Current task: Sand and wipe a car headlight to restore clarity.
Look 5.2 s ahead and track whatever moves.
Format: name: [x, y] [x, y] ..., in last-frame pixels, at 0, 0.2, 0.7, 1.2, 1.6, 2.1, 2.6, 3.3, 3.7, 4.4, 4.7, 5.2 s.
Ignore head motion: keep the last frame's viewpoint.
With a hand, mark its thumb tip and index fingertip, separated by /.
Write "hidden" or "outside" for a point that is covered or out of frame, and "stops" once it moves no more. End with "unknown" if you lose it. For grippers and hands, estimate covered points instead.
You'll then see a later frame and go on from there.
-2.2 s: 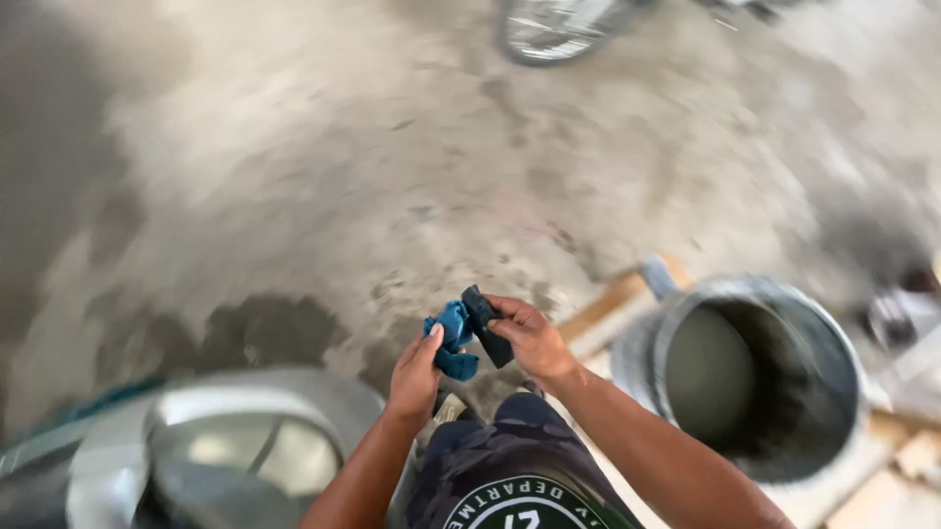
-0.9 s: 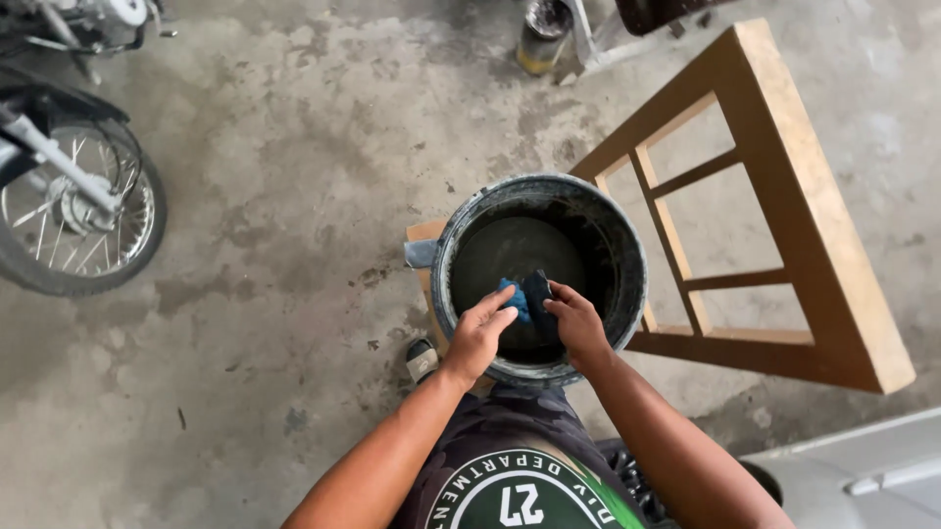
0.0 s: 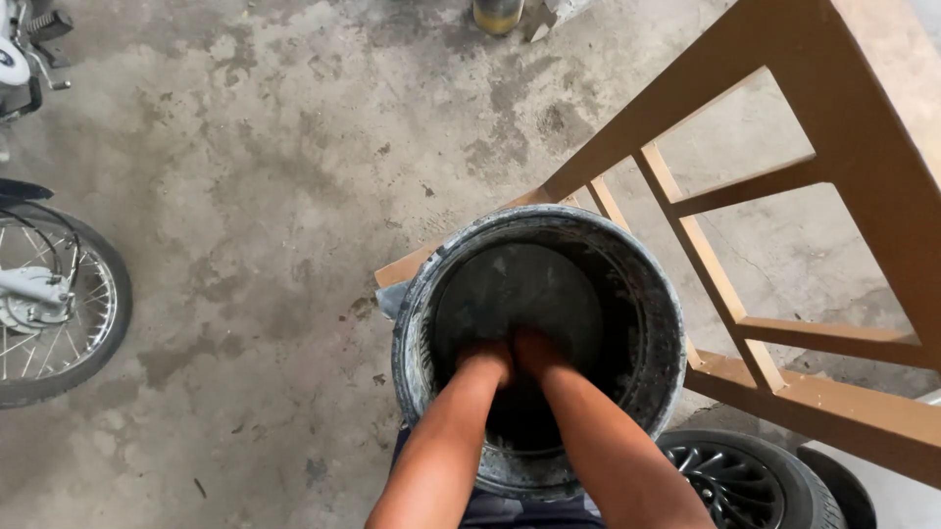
blue cloth: hidden hidden hidden hidden hidden hidden hidden [448, 362] [462, 359] [462, 397] [485, 454] [435, 294]
dark sandpaper sheet with tan back: [512, 316] [507, 310] [516, 326] [508, 333] [499, 348] [508, 355] [508, 342] [539, 339] [528, 339] [512, 342] [505, 343] [495, 345]
small black sanding block: hidden hidden hidden hidden hidden hidden hidden hidden hidden [525, 378] [501, 426] [401, 342]
left hand: [508, 343]/[506, 328] [516, 370]/[517, 363] [522, 375]/[515, 368] [493, 367]/[484, 351] [505, 379]/[517, 370] [502, 368]/[512, 384] [512, 378]/[510, 370] [448, 364]/[464, 340] [460, 374]/[475, 354] [461, 414]/[477, 390] [479, 462]/[501, 430] [438, 285]/[457, 273]
right hand: [526, 319]/[527, 305] [523, 321]/[512, 302] [542, 358]/[537, 330] [520, 380]/[526, 358] [488, 417]/[495, 382] [548, 370]/[538, 364] [493, 395]/[520, 363] [520, 374]/[543, 340] [518, 381]/[539, 367] [504, 402]/[539, 388] [463, 434]/[543, 382] [381, 321]/[440, 301]

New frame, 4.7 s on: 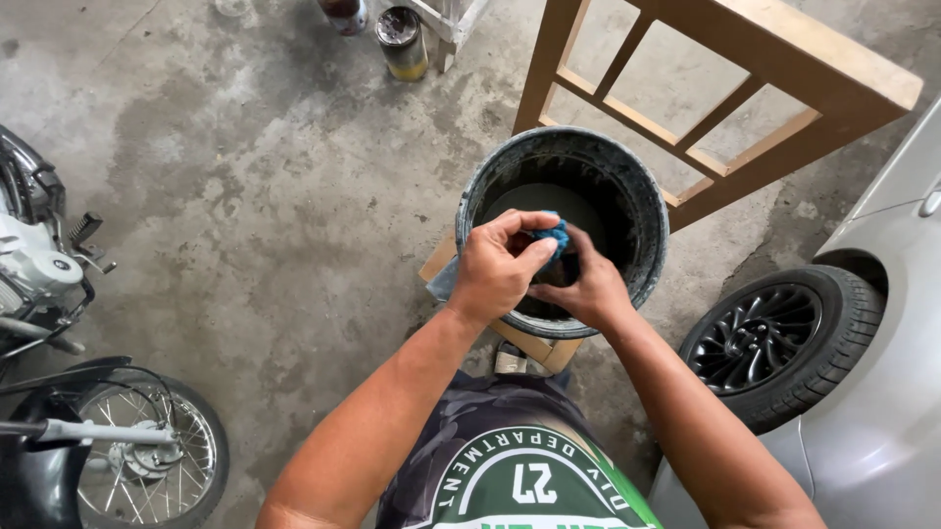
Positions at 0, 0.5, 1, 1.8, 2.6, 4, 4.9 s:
blue cloth: [551, 240] [475, 208] [417, 222] [408, 269] [475, 228] [517, 232] [541, 222]
grey sandpaper sheet with tan back: [443, 282] [443, 282] [443, 282] [443, 282] [531, 230] [544, 251] [569, 253]
small black sanding block: [559, 270] [469, 240] [429, 274] [436, 298] hidden hidden hidden
left hand: [550, 243]/[553, 223] [474, 198]/[481, 191] [418, 219]/[424, 201] [408, 264]/[414, 253] [493, 217]/[498, 203] [530, 219]/[529, 214] [565, 220]/[569, 200]
right hand: [538, 290]/[570, 228] [451, 234]/[480, 203] [423, 266]/[428, 260] [427, 288]/[435, 285] [542, 256]/[543, 252] [564, 255]/[586, 253] [588, 232]/[592, 230]

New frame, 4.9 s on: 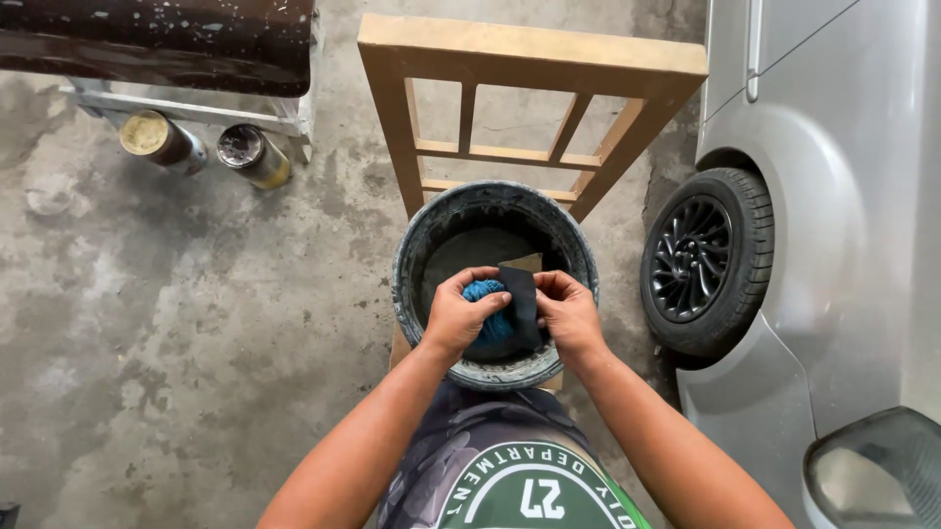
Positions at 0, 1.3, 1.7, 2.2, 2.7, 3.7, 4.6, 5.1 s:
blue cloth: [487, 307] [491, 299] [525, 253] [503, 276] [587, 306] [940, 482] outside outside
grey sandpaper sheet with tan back: [519, 301] [537, 295] [539, 272] [522, 292] [582, 332] [836, 521] outside outside
left hand: [506, 296]/[499, 274] [510, 281]/[503, 278] [538, 265]/[534, 247] [517, 274]/[502, 274] [606, 312]/[589, 287] [923, 487]/outside outside outside
right hand: [529, 288]/[531, 284] [531, 282]/[521, 275] [538, 268]/[520, 263] [523, 287]/[509, 288] [598, 318]/[585, 311] [852, 525]/[853, 519] outside outside

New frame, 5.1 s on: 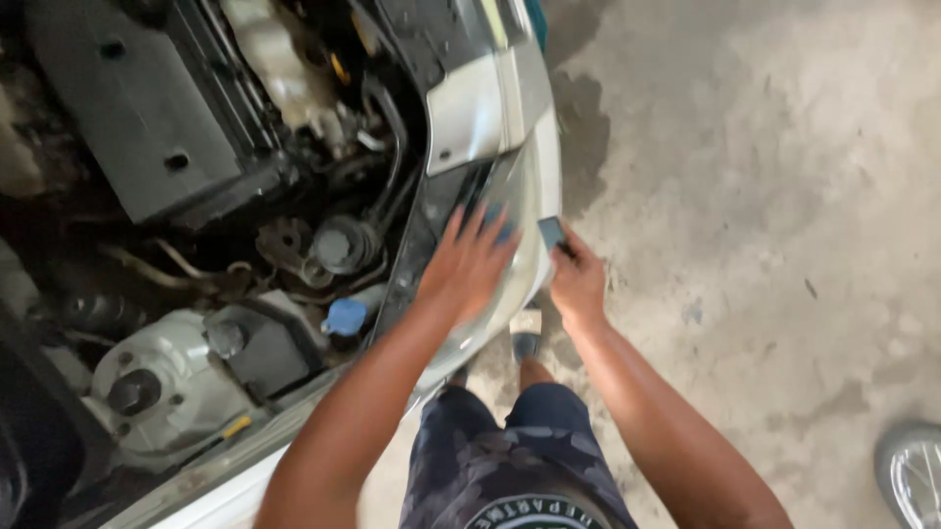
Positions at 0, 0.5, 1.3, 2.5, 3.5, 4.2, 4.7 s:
blue cloth: [500, 231] [433, 329] [443, 287] [461, 354] [569, 438] [541, 430] [530, 424]
grey sandpaper sheet with tan back: [554, 237] [486, 270] [474, 289] [514, 369] [624, 443] [608, 444] [589, 454]
left hand: [496, 264]/[516, 232] [437, 370]/[452, 340] [450, 304]/[445, 270] [490, 368]/[499, 350] [604, 454]/[617, 435] [579, 443]/[576, 427] [567, 440]/[575, 426]
right hand: [555, 253]/[555, 230] [485, 296]/[492, 262] [474, 311]/[480, 286] [512, 356]/[519, 307] [620, 424]/[645, 345] [614, 425]/[635, 356] [592, 444]/[618, 369]

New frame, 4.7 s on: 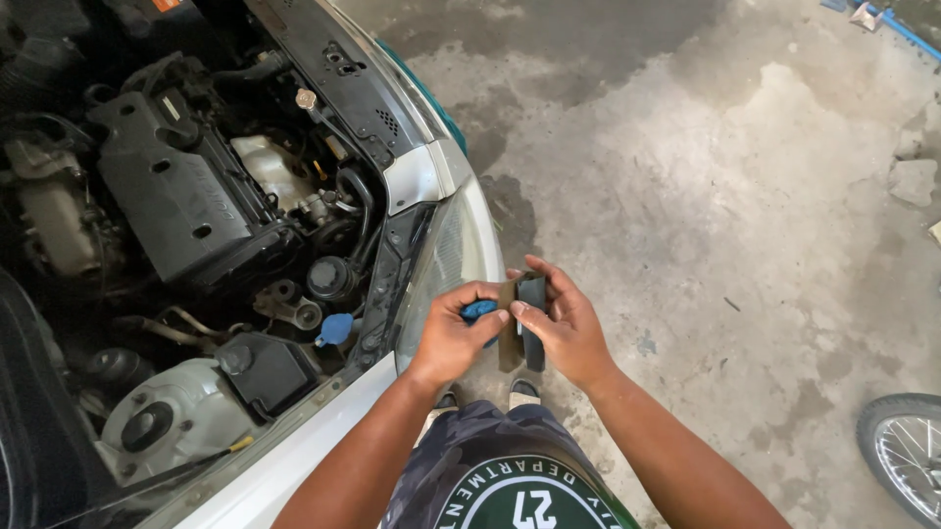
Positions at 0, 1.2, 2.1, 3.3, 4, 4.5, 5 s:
blue cloth: [478, 310] [460, 307] [472, 328] [476, 338] [471, 325] [469, 327] [478, 334]
grey sandpaper sheet with tan back: [522, 322] [510, 295] [525, 328] [528, 350] [528, 328] [521, 333] [516, 338]
small black sanding block: hidden [567, 263] [516, 314] [518, 315] [509, 307] [508, 313] hidden
left hand: [505, 315]/[508, 304] [477, 294]/[477, 287] [490, 315]/[491, 311] [502, 330]/[509, 327] [497, 312]/[495, 313] [496, 321]/[488, 324] [502, 327]/[505, 325]
right hand: [519, 307]/[525, 260] [561, 278]/[570, 250] [509, 324]/[529, 276] [510, 341]/[504, 293] [538, 310]/[532, 298] [549, 305]/[533, 302] [525, 318]/[535, 299]

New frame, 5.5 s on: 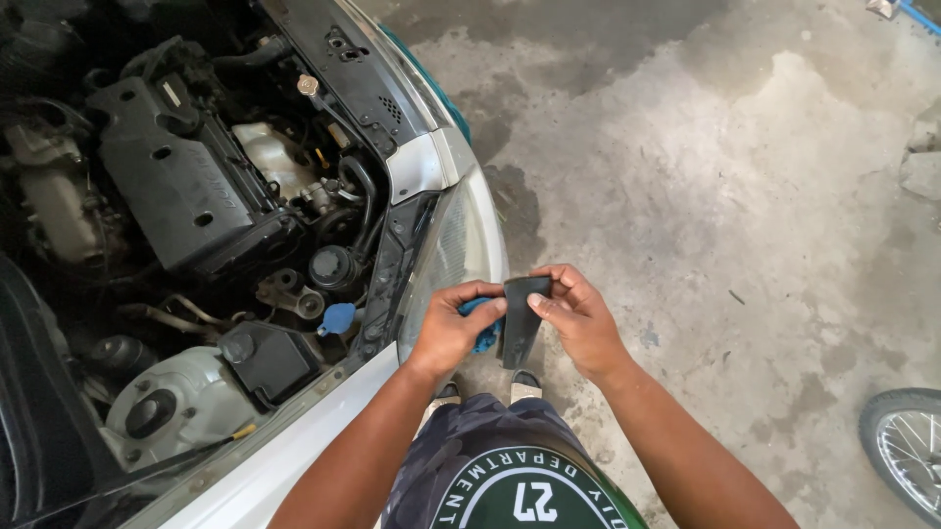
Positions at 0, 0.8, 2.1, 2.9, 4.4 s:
blue cloth: [481, 322] [493, 313] [480, 308] [494, 346] [481, 323]
grey sandpaper sheet with tan back: [522, 319] [524, 282] [522, 321] [541, 330] [525, 314]
left hand: [501, 304]/[506, 296] [514, 305]/[506, 282] [508, 310]/[500, 306] [520, 336]/[527, 325] [511, 306]/[510, 302]

